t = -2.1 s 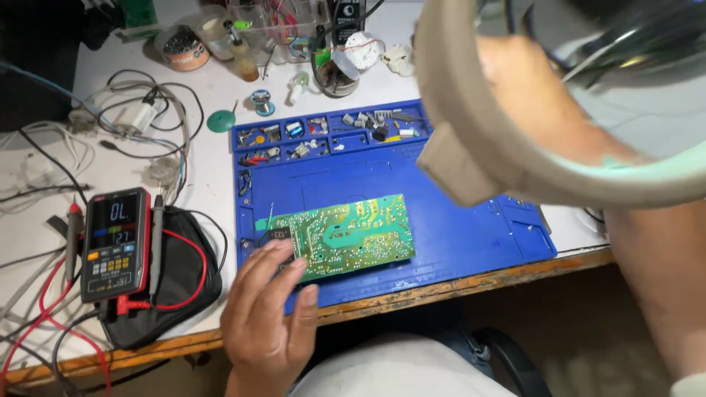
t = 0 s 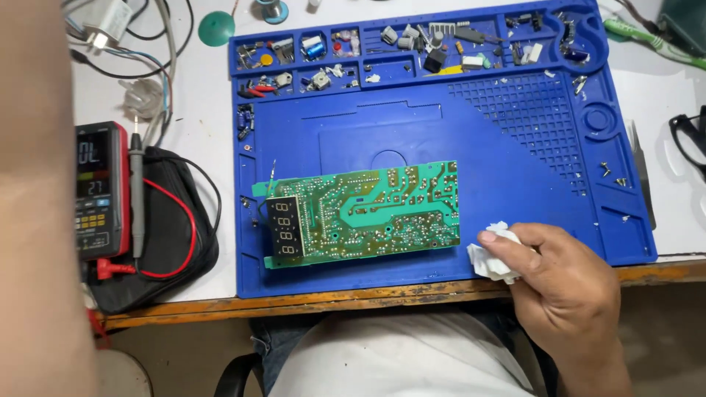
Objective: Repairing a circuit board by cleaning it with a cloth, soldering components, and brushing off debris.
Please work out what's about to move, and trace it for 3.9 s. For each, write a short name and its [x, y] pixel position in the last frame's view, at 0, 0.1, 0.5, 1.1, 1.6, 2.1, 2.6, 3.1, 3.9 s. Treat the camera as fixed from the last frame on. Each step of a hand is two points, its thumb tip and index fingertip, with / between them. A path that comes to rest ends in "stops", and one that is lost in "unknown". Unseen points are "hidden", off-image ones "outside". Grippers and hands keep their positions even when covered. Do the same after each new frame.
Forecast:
green circuit board with display: [360, 215] [360, 215] [360, 215] [401, 208] [400, 206] [398, 206] [397, 205] [401, 211] [408, 239]
crumpled white cloth: [493, 254] [488, 260] [516, 251] [457, 205] [475, 196] [456, 202] [469, 212] [503, 201] [415, 197]
right hand: [529, 257]/[495, 235] [518, 275]/[483, 244] [509, 261]/[519, 228] [440, 227]/[455, 211] [460, 207]/[474, 203] [443, 207]/[458, 206] [480, 207]/[485, 205] [510, 192]/[517, 185] [420, 172]/[424, 174]

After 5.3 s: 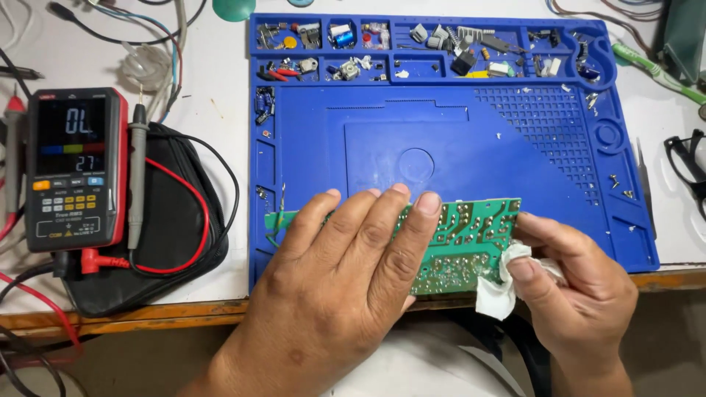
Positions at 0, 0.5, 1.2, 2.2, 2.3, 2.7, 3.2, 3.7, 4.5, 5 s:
green circuit board with display: [436, 248] [427, 277] [413, 295] [401, 255] [402, 254] [404, 253] [413, 252] [413, 251] [427, 253] [416, 243]
crumpled white cloth: [504, 281] [535, 321] [548, 339] [504, 296] [506, 289] [528, 290] [485, 268] [508, 260] [531, 188] [536, 189]
left hand: [421, 266]/[429, 202] [435, 318]/[428, 228] [424, 358]/[419, 224] [401, 316]/[412, 196] [400, 318]/[413, 196] [401, 314]/[412, 197] [407, 311]/[419, 200] [410, 309]/[417, 201] [426, 282]/[430, 214] [411, 284]/[422, 204]
right hand: [516, 261]/[529, 221] [533, 295]/[542, 256] [541, 312]/[537, 272] [484, 319]/[492, 264] [482, 318]/[491, 269] [513, 298]/[517, 276] [486, 272]/[497, 261] [506, 253]/[522, 248] [513, 224]/[517, 189] [513, 227]/[517, 190]

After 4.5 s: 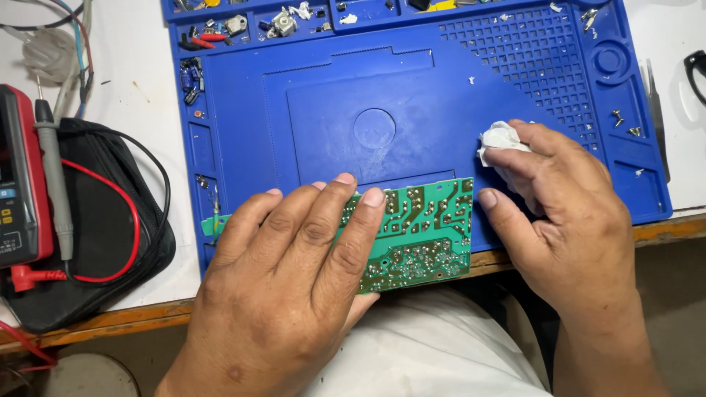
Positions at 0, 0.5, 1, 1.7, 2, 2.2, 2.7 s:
green circuit board with display: [381, 239] [370, 228] [360, 224] [375, 263] [367, 268] [364, 275] [353, 241]
crumpled white cloth: [503, 149] [509, 149] [513, 151] [517, 162] [532, 169] stops
left hand: [387, 270]/[374, 196] [375, 271]/[363, 185] [376, 282]/[352, 179] [359, 364]/[378, 223] [370, 377]/[370, 214] [374, 374]/[368, 214] [359, 312]/[353, 202]
right hand: [489, 192]/[492, 150] [490, 195]/[492, 151] [489, 204]/[507, 144] [497, 207]/[513, 153] [462, 301]/[446, 232] [455, 294]/[434, 239] [438, 246]/[420, 205]

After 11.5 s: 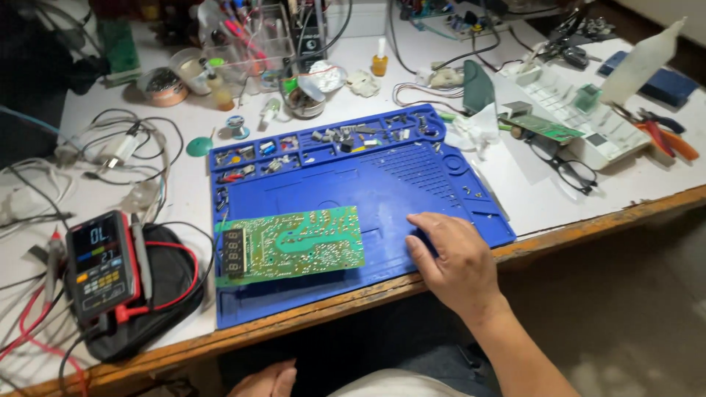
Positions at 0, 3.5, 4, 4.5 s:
yellow and blue soldering iron: hidden hidden [390, 139] [376, 129]

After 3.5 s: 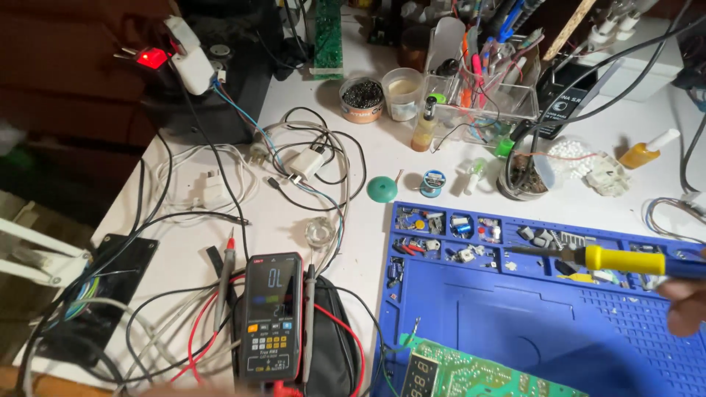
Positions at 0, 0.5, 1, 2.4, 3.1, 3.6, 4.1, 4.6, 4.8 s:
yellow and blue soldering iron: hidden [616, 268] [658, 299] outside [678, 269] outside outside outside outside
round tin of metal wool: [362, 99] [368, 91] [401, 147] [568, 336] [399, 141] [392, 127] [431, 149] hidden hidden

